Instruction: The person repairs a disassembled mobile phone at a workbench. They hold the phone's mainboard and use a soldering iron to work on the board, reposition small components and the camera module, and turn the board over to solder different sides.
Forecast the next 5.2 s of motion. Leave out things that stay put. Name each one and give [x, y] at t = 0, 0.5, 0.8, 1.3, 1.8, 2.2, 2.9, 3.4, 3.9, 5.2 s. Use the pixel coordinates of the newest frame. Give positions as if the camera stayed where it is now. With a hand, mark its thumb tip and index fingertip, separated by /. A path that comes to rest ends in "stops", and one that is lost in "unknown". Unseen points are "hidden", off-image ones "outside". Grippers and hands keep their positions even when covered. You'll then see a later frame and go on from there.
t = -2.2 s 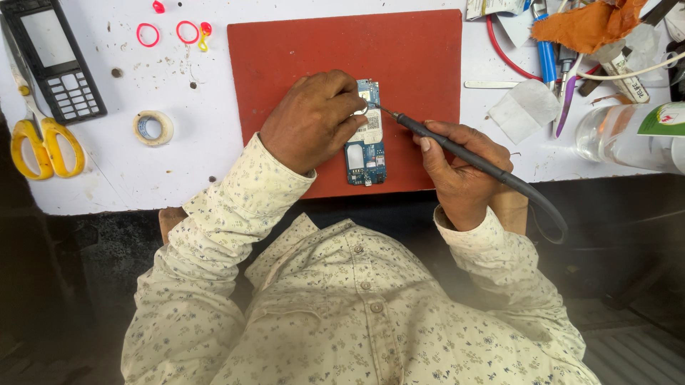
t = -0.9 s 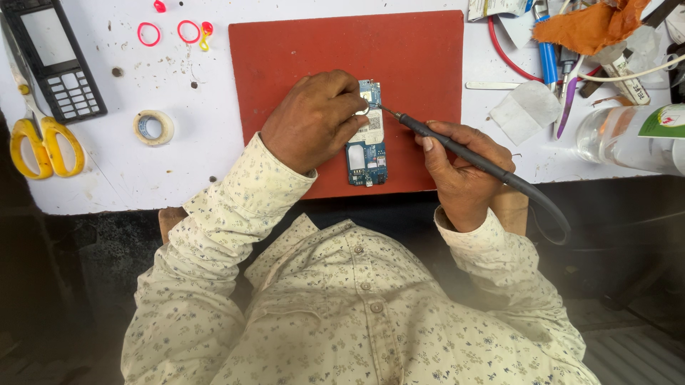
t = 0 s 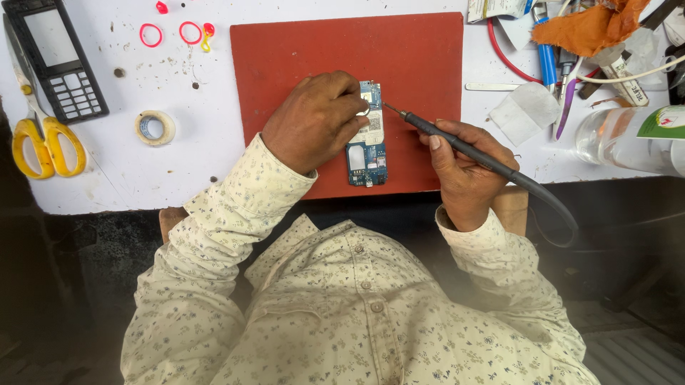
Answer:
dark grey soldering iron: [466, 148] [466, 149] [466, 149] [466, 149] [458, 151] [456, 152] [455, 152] [453, 154] [454, 155] [472, 138]
left hand: [366, 123]/[360, 111] [366, 124]/[360, 112] [366, 125]/[358, 113] [365, 123]/[358, 112] [364, 123]/[357, 113] [366, 123]/[359, 113] [365, 124]/[358, 112] [366, 123]/[357, 113] [366, 125]/[359, 113] [380, 119]/[372, 103]
right hand: [434, 135]/[441, 122] [434, 135]/[441, 122] [434, 135]/[441, 123] [434, 134]/[441, 122] [426, 136]/[433, 125] [424, 137]/[431, 124] [423, 137]/[430, 124] [421, 137]/[428, 124] [422, 138]/[430, 125] [447, 124]/[454, 114]

